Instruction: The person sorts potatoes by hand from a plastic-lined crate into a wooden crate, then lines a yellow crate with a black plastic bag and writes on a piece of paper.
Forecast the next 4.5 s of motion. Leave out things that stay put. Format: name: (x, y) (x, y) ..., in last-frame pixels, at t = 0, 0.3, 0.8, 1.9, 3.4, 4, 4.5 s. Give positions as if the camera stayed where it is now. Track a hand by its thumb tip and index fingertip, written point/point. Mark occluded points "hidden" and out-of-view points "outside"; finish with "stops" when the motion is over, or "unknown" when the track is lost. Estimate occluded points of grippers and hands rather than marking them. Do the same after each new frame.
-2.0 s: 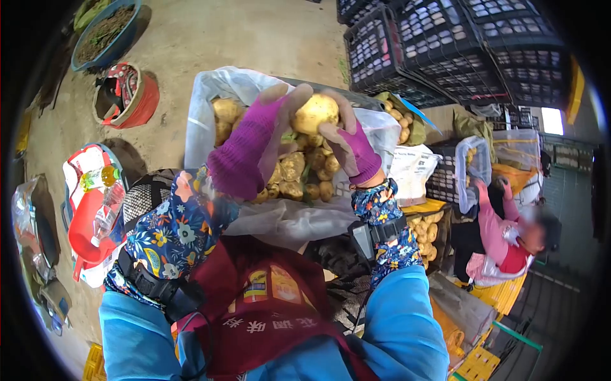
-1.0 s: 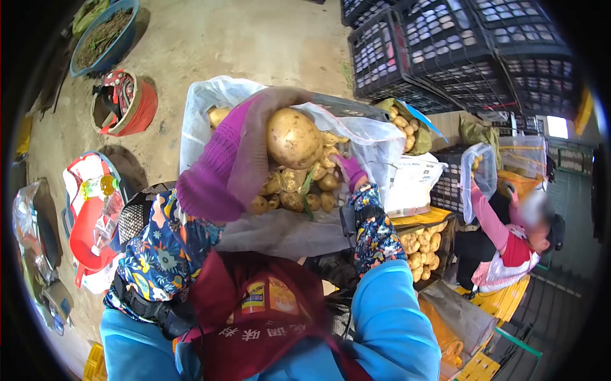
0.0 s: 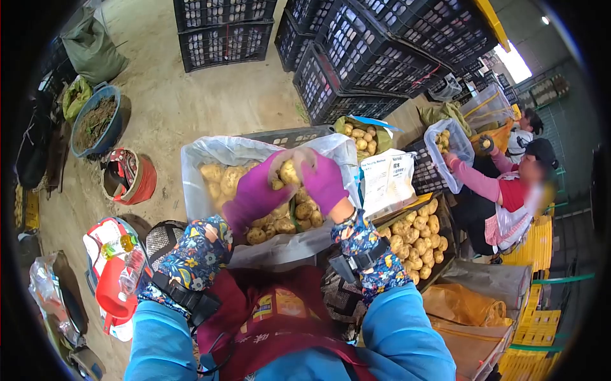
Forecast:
round yellow potato: (278, 183) (273, 173) (279, 189) hidden (257, 168) (436, 246) (419, 249)
round yellow potato: (291, 171) (292, 160) (290, 155) (292, 155) (416, 275) hidden hidden
left hand: (291, 186)/(295, 152) (290, 178)/(294, 141) (289, 167)/(292, 145) (288, 170)/(289, 136) (256, 155)/(266, 157) (440, 241)/(438, 241) (424, 240)/(420, 240)
right hand: (302, 159)/(301, 150) (306, 152)/(301, 142) (305, 160)/(302, 147) (317, 146)/(312, 140) (410, 277)/(420, 268) (390, 290)/(393, 288) (389, 286)/(390, 285)

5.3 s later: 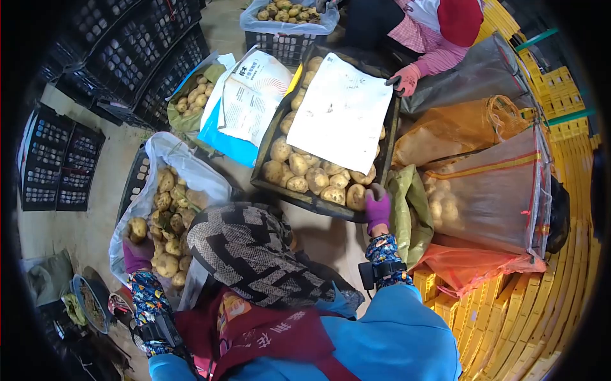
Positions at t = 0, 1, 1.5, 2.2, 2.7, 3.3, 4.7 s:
left hand: (143, 231)/(129, 223) (255, 174)/(253, 174) (256, 156)/(254, 157) (251, 177)/(252, 177) (274, 156)/(267, 148) (329, 215)/(322, 177) outside/(168, 380)
right hand: (366, 192)/(370, 187) (373, 190)/(378, 181) (312, 216)/(310, 191) (307, 211)/(301, 192) (322, 200)/(325, 193) (325, 200)/(331, 197) (328, 114)/(336, 112)

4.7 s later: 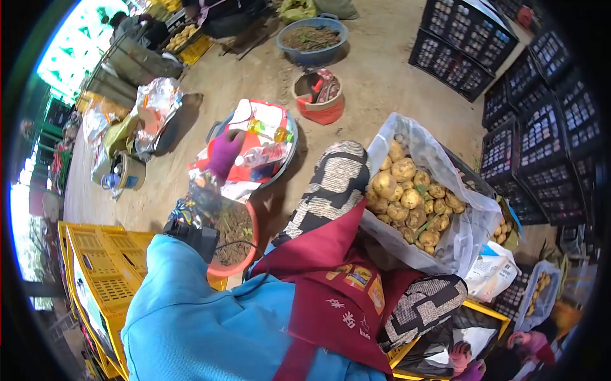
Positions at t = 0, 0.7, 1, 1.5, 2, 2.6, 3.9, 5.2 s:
white marker pen: hidden hidden hidden hidden hidden (519, 192) hidden (442, 367)
left hand: (245, 135)/(245, 135) (257, 191)/(253, 184) (288, 184)/(275, 176) (280, 135)/(279, 145) (280, 137)/(272, 140) (511, 184)/(518, 192) (483, 336)/(470, 340) (494, 319)/(478, 330)
right hand: (482, 358)/(479, 359) (489, 321)/(489, 323) (486, 324)/(486, 326) (481, 330)/(482, 331) (465, 343)/(460, 346) (494, 295)/(505, 286) outside/(444, 379) (450, 361)/(449, 358)

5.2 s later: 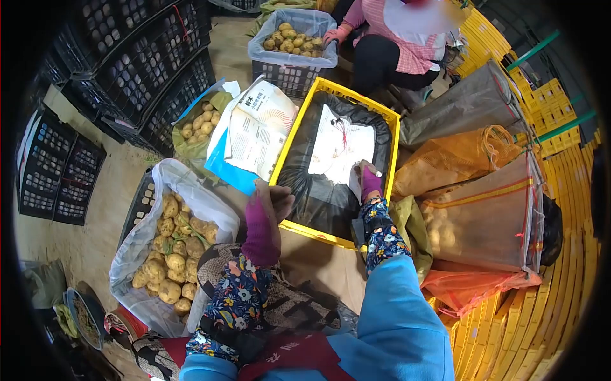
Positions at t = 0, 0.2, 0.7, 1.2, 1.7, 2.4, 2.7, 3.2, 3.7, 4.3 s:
white marker pen: (370, 171) (371, 172) (368, 169) (373, 173) (377, 194) (352, 229) (331, 220) (83, 254) hidden hidden
yellow folding crate: hidden hidden hidden hidden (326, 39) (326, 39) (326, 39) (328, 184) (335, 170) (351, 174)
left hand: (259, 178)/(284, 190) (257, 179)/(284, 191) (262, 177)/(284, 190) (261, 178)/(285, 191) (292, 199)/(294, 193) (313, 240)/(316, 225) (299, 229)/(296, 218) (111, 285)/(107, 275) outside (150, 229)/(157, 203)
right hand: (362, 163)/(358, 165) (359, 166)/(355, 169) (359, 162)/(356, 166) (366, 168)/(362, 173) (371, 183)/(360, 184) (355, 221)/(338, 223) (323, 211)/(308, 218) (314, 184)/(304, 183) (332, 184)/(330, 182) (317, 214)/(338, 204)

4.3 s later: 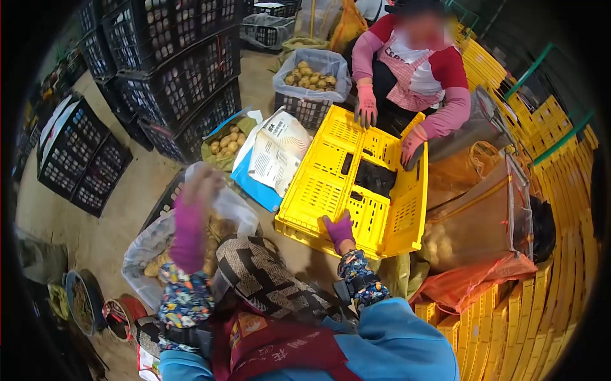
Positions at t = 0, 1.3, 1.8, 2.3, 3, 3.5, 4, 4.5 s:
yellow folding crate: (355, 186) (355, 169) (354, 177) (350, 175) (352, 182) (350, 181) (356, 188) (361, 183)
left hand: (209, 179)/(215, 167) (294, 187)/(287, 170) (292, 196)/(296, 187) (294, 198)/(297, 188) (280, 189)/(280, 176) (280, 190)/(279, 177) (279, 187)/(280, 180) (290, 193)/(282, 186)
right hand: (326, 218)/(344, 213) (351, 184)/(360, 178) (373, 225)/(369, 222) (366, 229)/(364, 225) (350, 218)/(344, 203) (349, 231)/(346, 222) (408, 225)/(417, 215) (414, 224)/(417, 217)

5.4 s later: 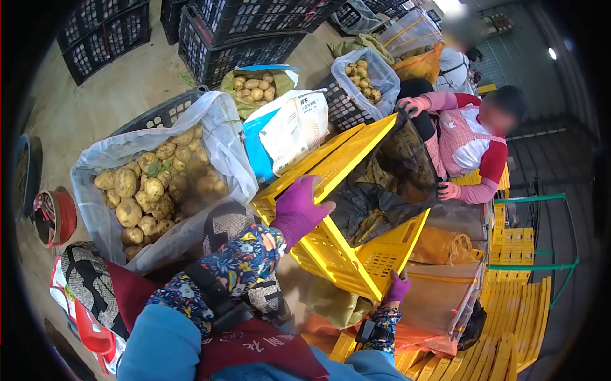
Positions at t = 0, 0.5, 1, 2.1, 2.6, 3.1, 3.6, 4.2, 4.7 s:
black plastic liner bag: (385, 186) (385, 186) (385, 186) (376, 181) (401, 200) (394, 195) (381, 207) (377, 203) (367, 194)
left hand: (329, 201)/(319, 186) (318, 183)/(314, 170) (323, 185)/(319, 173) (322, 185)/(324, 163) (327, 202)/(345, 189) (307, 200)/(319, 193) (302, 198)/(308, 193) (303, 198)/(301, 178) (300, 200)/(295, 181)
right hand: (393, 271)/(397, 263) (389, 265)/(393, 258) (362, 230)/(371, 222) (346, 215)/(350, 211) (367, 214)/(360, 196) (403, 264)/(408, 256) (358, 296)/(364, 297) (402, 241)/(395, 225) (341, 195)/(339, 192)

